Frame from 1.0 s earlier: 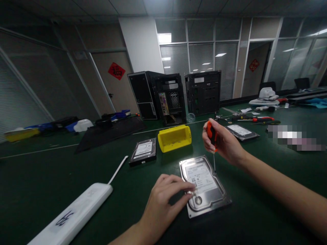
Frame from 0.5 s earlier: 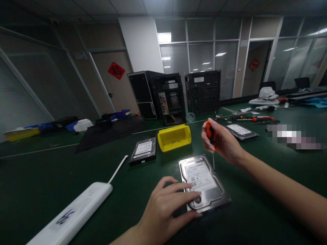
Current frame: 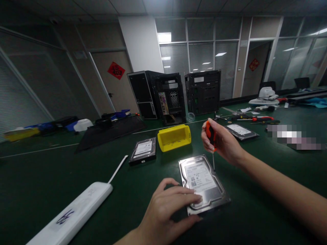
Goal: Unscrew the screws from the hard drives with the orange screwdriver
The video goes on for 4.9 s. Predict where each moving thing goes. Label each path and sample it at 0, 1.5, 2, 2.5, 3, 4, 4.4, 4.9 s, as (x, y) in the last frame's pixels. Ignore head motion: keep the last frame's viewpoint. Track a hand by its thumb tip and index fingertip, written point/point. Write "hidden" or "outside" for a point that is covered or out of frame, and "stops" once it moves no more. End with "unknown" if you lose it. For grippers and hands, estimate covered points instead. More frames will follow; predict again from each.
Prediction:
orange and black screwdriver: (212, 141) (217, 139) (214, 136) (213, 138) (215, 139) (216, 138) (226, 132) (216, 144)
silver hard drive: (203, 184) (203, 184) (203, 184) (203, 184) (203, 184) (203, 184) (201, 176) (201, 173)
left hand: (197, 218)/(202, 201) (196, 207)/(197, 200) (196, 201)/(195, 200) (189, 193)/(190, 192) (194, 202)/(192, 195) outside/(205, 235) (213, 232)/(209, 220) (195, 196)/(194, 187)
right hand: (210, 122)/(205, 130) (206, 127)/(211, 128) (218, 116)/(206, 129) (213, 119)/(207, 125) (218, 119)/(211, 122) (207, 126)/(212, 123) (227, 111)/(225, 114) (210, 124)/(211, 125)

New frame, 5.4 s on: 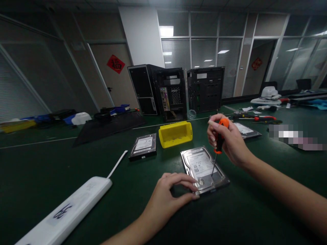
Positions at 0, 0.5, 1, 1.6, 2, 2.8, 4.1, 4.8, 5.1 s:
orange and black screwdriver: (220, 144) (220, 145) (219, 145) (219, 145) (219, 146) (219, 146) (219, 146) (221, 142) (202, 158)
left hand: (199, 196)/(196, 183) (196, 198)/(193, 184) (173, 192)/(175, 186) (185, 192)/(187, 191) (189, 192)/(194, 192) (191, 197)/(196, 193) (189, 196)/(195, 193) (199, 200)/(196, 191) (200, 200)/(197, 193)
right hand: (212, 124)/(211, 124) (212, 125)/(211, 126) (210, 127)/(210, 127) (210, 127)/(210, 127) (210, 127)/(210, 128) (210, 128)/(210, 128) (209, 129)/(209, 129) (216, 122)/(214, 118) (205, 140)/(198, 133)

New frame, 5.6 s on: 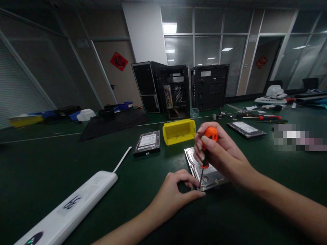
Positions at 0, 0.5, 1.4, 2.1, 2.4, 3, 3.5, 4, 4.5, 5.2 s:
right hand: (206, 143)/(200, 135) (204, 142)/(194, 131) (200, 150)/(193, 135) (200, 148)/(196, 134) (202, 147)/(193, 131) (199, 150)/(196, 132) (206, 139)/(198, 134) (208, 134)/(193, 126) (203, 145)/(202, 137) (203, 148)/(199, 139)

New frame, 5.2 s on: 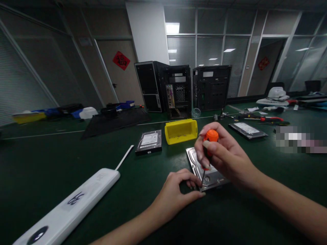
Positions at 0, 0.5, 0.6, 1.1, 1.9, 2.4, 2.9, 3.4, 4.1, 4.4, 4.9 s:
orange and black screwdriver: (208, 158) (208, 156) (208, 156) (206, 156) (211, 155) (208, 155) (210, 143) (201, 136) (205, 135) stops
silver hard drive: (209, 170) (209, 169) (209, 169) (209, 169) (209, 169) (209, 169) (210, 157) (209, 153) (210, 151) (210, 149) (211, 148)
left hand: (205, 196)/(202, 188) (205, 196)/(202, 188) (205, 196)/(202, 187) (205, 196)/(202, 187) (205, 197)/(202, 188) (206, 196)/(202, 187) (208, 178)/(205, 172) (207, 175)/(202, 167) (209, 168)/(201, 163) (209, 165)/(202, 161) (208, 163)/(202, 161)
right hand: (207, 146)/(203, 138) (211, 137)/(202, 132) (211, 139)/(206, 134) (213, 135)/(202, 132) (209, 139)/(210, 134) (213, 132)/(201, 134) (205, 125)/(204, 123) (200, 122)/(194, 123) (195, 130)/(197, 130) (202, 132)/(198, 130) (202, 133)/(199, 129)

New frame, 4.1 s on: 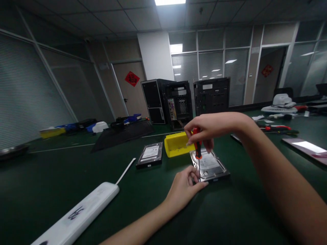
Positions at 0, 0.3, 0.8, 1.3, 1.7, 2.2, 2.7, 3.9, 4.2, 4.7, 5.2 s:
left hand: (207, 184)/(200, 178) (208, 181)/(202, 176) (207, 178)/(202, 176) (206, 180)/(202, 175) (205, 179)/(202, 175) (204, 176)/(202, 176) (205, 176)/(204, 176) (205, 174)/(204, 177) (205, 175)/(201, 175) (205, 178)/(201, 175) (205, 178)/(202, 175)
right hand: (187, 146)/(192, 145) (195, 148)/(193, 145) (194, 148)/(194, 144) (193, 144)/(197, 143) (192, 140)/(194, 139) (191, 142)/(192, 142) (192, 143)/(192, 142) (186, 142)/(190, 141) (187, 142)/(189, 139) (186, 135)/(192, 144) (182, 140)/(194, 144)

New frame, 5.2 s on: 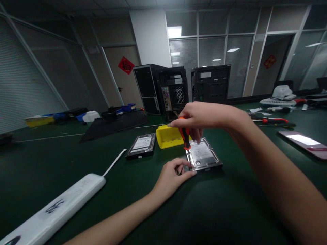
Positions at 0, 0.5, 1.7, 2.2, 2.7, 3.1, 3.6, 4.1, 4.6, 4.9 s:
orange and black screwdriver: (186, 142) (190, 135) (266, 164) (257, 173) (257, 174) (258, 174) (260, 182) (262, 186) stops
silver hard drive: (203, 154) (202, 155) (214, 141) (224, 132) (227, 131) (229, 130) (232, 135) stops
black-sided hard drive with white label: (142, 145) (142, 145) (142, 145) (142, 145) (142, 145) (142, 145) (142, 145) (141, 146) (141, 149) (137, 166)
left hand: (196, 172)/(192, 168) (195, 174)/(189, 162) (214, 155)/(205, 140) (224, 145)/(216, 133) (229, 143)/(222, 131) (231, 142)/(223, 131) (179, 147)/(178, 136) (152, 152)/(138, 137) (150, 156)/(140, 144) (146, 182)/(135, 161)
right hand: (169, 132)/(183, 136) (181, 118)/(188, 125) (235, 152)/(238, 154) (228, 161)/(225, 164) (227, 162)/(225, 167) (228, 163)/(224, 168) (229, 167)/(226, 172) (230, 173)/(227, 178) (229, 174)/(227, 179) (229, 176)/(226, 180)

